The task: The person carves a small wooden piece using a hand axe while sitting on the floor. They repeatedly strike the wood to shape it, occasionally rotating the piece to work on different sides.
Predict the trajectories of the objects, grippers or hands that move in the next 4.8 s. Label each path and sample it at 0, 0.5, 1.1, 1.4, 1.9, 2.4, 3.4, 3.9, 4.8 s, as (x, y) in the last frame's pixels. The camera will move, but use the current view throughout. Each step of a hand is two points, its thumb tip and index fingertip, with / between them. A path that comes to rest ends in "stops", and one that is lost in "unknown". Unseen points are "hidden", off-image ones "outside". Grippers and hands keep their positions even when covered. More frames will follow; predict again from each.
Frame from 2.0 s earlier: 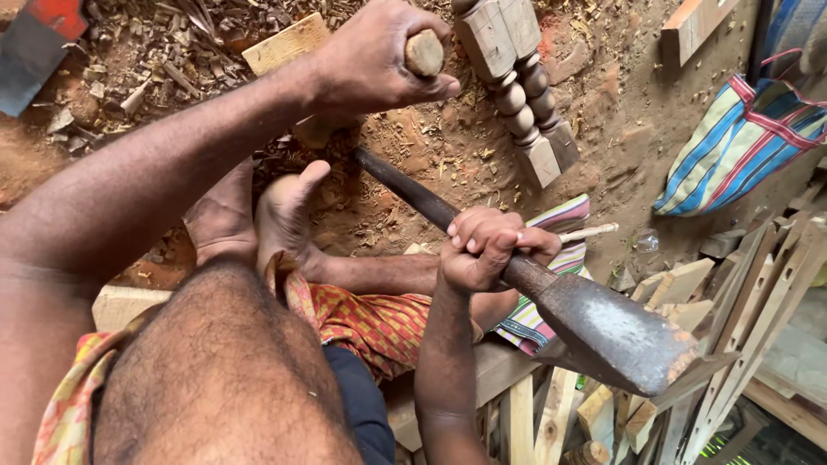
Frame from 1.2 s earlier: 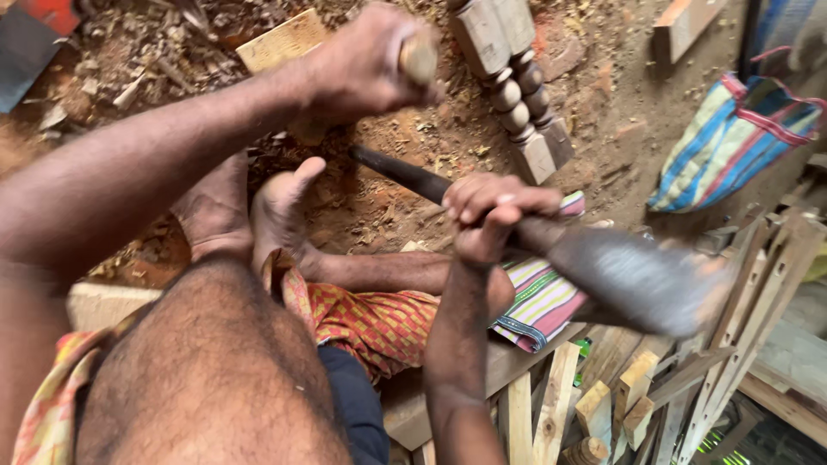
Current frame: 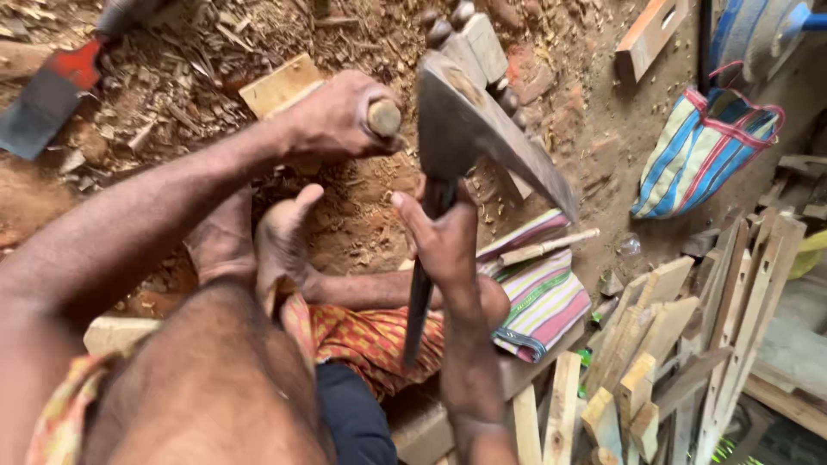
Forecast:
iron adze with dark wooden handle: (450, 149) (416, 124) (526, 232) (548, 242) (558, 300) (557, 301) (594, 275) (460, 170) (439, 130)
narrow chisel with wooden handle: (382, 118) (370, 111) (281, 207) (402, 51) (412, 152) (386, 86) (398, 108) (376, 113) (362, 97)
left hand: (396, 138)/(398, 121) (401, 132)/(408, 111) (323, 222)/(300, 216) (402, 60)/(390, 79) (413, 150)/(407, 154) (424, 123)/(394, 102) (416, 128)/(396, 123) (404, 136)/(398, 121) (389, 117)/(373, 113)
right hand: (400, 202)/(413, 213) (399, 182)/(424, 162) (470, 206)/(496, 203) (483, 215)/(503, 218) (496, 254)/(512, 257) (508, 263)/(511, 260) (554, 234)/(567, 234) (420, 204)/(430, 210) (400, 168)/(415, 160)

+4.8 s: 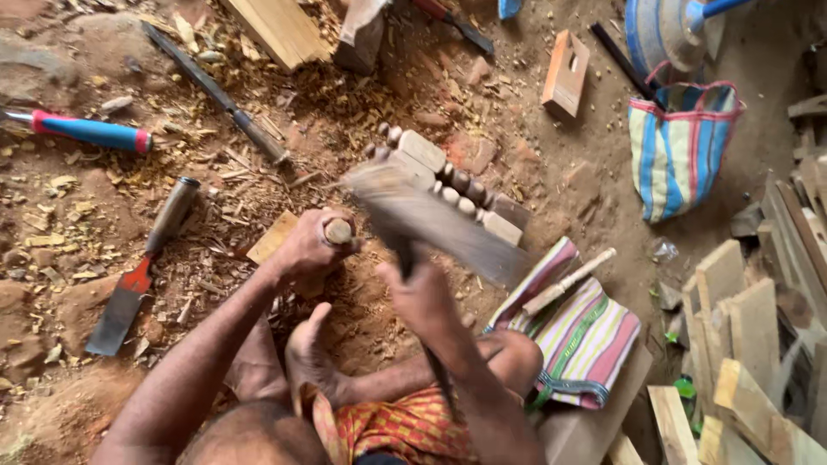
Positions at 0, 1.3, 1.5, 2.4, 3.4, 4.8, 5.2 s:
iron adze with dark wooden handle: (401, 232) (481, 314) (488, 323) (495, 303) (459, 305) (510, 338) (517, 326)
narrow chisel with wooden handle: (337, 232) (347, 185) (330, 204) (263, 255) (263, 256) (266, 253) (269, 206)
left hand: (363, 238)/(351, 240) (357, 189)/(349, 202) (360, 205)/(342, 210) (290, 276)/(275, 247) (289, 263)/(267, 258) (291, 281)/(265, 255) (302, 216)/(280, 218)
right hand: (380, 273)/(392, 262) (436, 292)/(441, 287) (440, 299)/(446, 294) (448, 281)/(454, 278) (404, 290)/(418, 280) (447, 312)/(461, 302) (455, 305)/(467, 294)

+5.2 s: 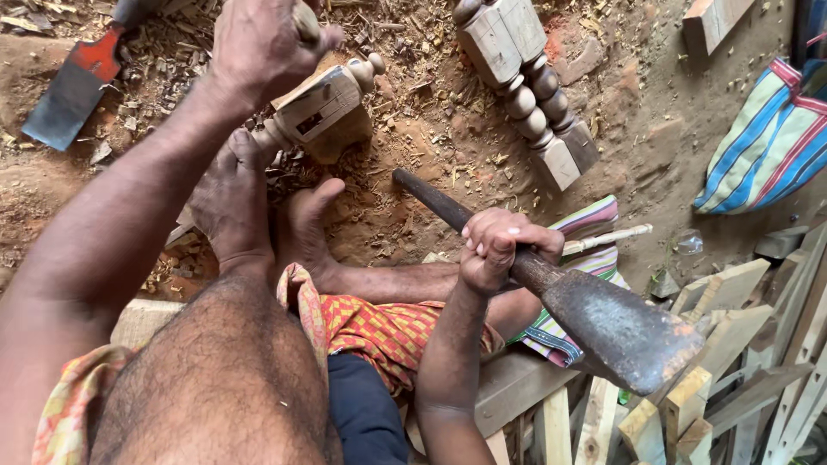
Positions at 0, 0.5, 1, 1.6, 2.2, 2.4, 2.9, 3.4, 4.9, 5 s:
iron adze with dark wooden handle: (566, 294) (566, 287) (572, 293) (582, 284) (589, 302) (592, 300) (589, 303) (530, 250) (542, 277) (553, 291)
narrow chisel with wooden handle: (302, 23) (304, 48) (287, 95) (301, 98) (375, 98) (356, 91) (335, 85) (337, 130) (357, 131) (377, 175)
left hand: (341, 55)/(312, 47) (337, 67)/(306, 28) (311, 122)/(285, 88) (319, 106)/(294, 80) (398, 150)/(398, 97) (400, 139)/(374, 98) (392, 117)/(361, 105) (374, 151)/(360, 145) (393, 143)/(384, 135) (388, 188)/(382, 175)
right hand: (504, 245)/(518, 234) (504, 239)/(522, 229) (514, 240)/(525, 233) (523, 230)/(534, 227) (531, 242)/(538, 240) (533, 240)/(540, 238) (533, 243)/(537, 242) (462, 200)/(481, 193) (481, 237)/(497, 227) (490, 244)/(508, 237)

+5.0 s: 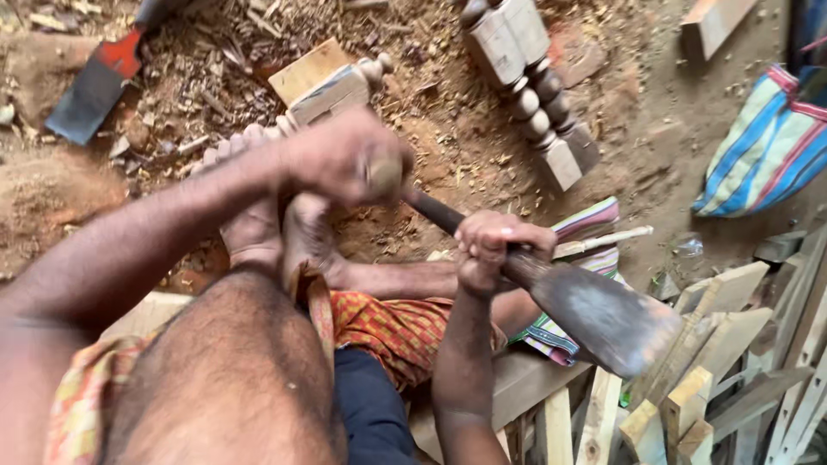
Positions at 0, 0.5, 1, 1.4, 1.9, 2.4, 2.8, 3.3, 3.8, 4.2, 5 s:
iron adze with dark wooden handle: (553, 287) (598, 293) (585, 283) (419, 146) (475, 147) (655, 146) (480, 162) (462, 98) (585, 78) (545, 113) (599, 170)
narrow chisel with wooden handle: (382, 173) (367, 84) (362, 115) (345, 128) (362, 125) (438, 62) (430, 49) (413, 59) (426, 54) (423, 62) (380, 102)
left hand: (394, 187)/(387, 173) (414, 120)/(382, 114) (405, 139)/(378, 128) (382, 132)/(395, 103) (418, 139)/(396, 129) (450, 91)/(417, 98) (431, 55)/(424, 71) (435, 74)/(421, 88) (426, 67)/(418, 87) (437, 82)/(414, 98) (424, 90)/(414, 83)
right hand: (492, 241)/(509, 234) (547, 249)/(550, 243) (529, 232)/(541, 230) (408, 184)/(428, 155) (434, 187)/(466, 166) (555, 144)/(577, 151) (437, 205)/(461, 202) (438, 158)/(457, 145) (524, 104)/(515, 116) (482, 165)/(505, 150) (500, 139)/(531, 135)

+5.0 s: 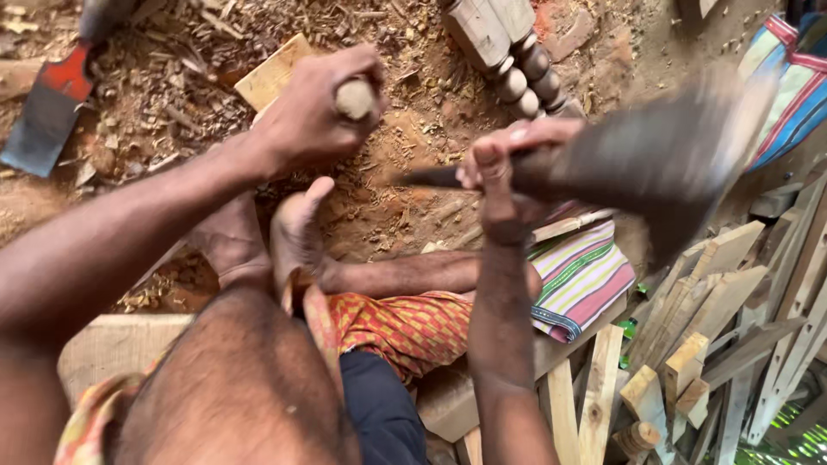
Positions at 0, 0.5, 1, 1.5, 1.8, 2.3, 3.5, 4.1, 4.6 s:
iron adze with dark wooden handle: (588, 168) (551, 247) (572, 270) (568, 290) (569, 288) (545, 266) (565, 277) (603, 271) (602, 279)
narrow chisel with wooden handle: (354, 99) (407, 36) (162, 87) (146, 92) (129, 120) (169, 102) (298, 70) (391, 78) (393, 85)
left hand: (400, 84)/(388, 76) (390, 62)/(387, 65) (271, 143)/(263, 140) (267, 107)/(263, 110) (268, 138)/(265, 82) (285, 128)/(264, 87) (327, 112)/(331, 40) (434, 124)/(409, 89) (441, 130)/(400, 94)
right hand: (483, 140)/(515, 133) (489, 198)/(509, 195) (511, 218)/(528, 213) (512, 231)/(527, 228) (515, 230)/(527, 228) (504, 216)/(513, 216) (512, 220)/(528, 218) (542, 215)/(554, 208) (542, 220)/(551, 216)

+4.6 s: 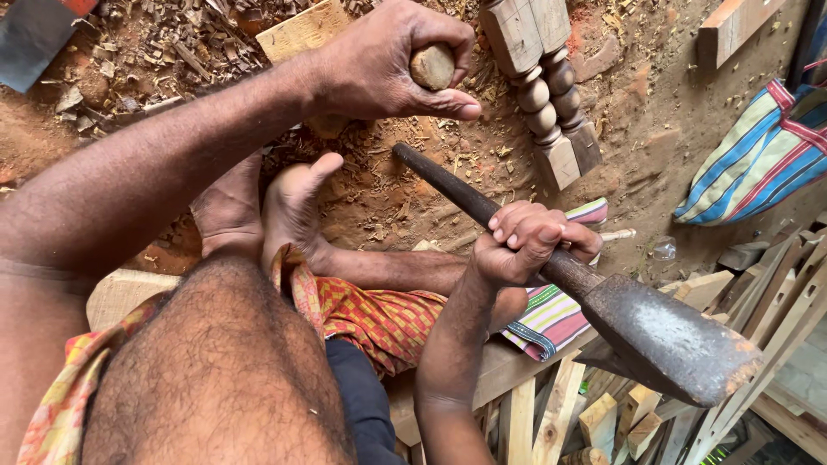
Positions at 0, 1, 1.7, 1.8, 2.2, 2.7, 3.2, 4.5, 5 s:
iron adze with dark wooden handle: (605, 301) (595, 278) (751, 267) outside (443, 148) (450, 108) (568, 247) (573, 315) (580, 305)
narrow chisel with wooden handle: (432, 67) (430, 81) (413, 94) (424, 88) (352, 126) (391, 95) (451, 35) (445, 65) (450, 31)
left hand: (472, 123)/(436, 78) (459, 110)/(429, 91) (422, 133)/(412, 115) (425, 122)/(416, 111) (381, 141)/(379, 132) (395, 123)/(388, 105) (443, 42)/(434, 56) (474, 102)/(443, 80) (483, 84)/(457, 66)
right hand: (555, 232)/(563, 230) (536, 222)/(548, 213) (601, 241)/(629, 218) outside (410, 200)/(439, 181) (418, 165)/(441, 156) (496, 183)/(523, 187) (517, 257)/(528, 249) (527, 246)/(538, 239)

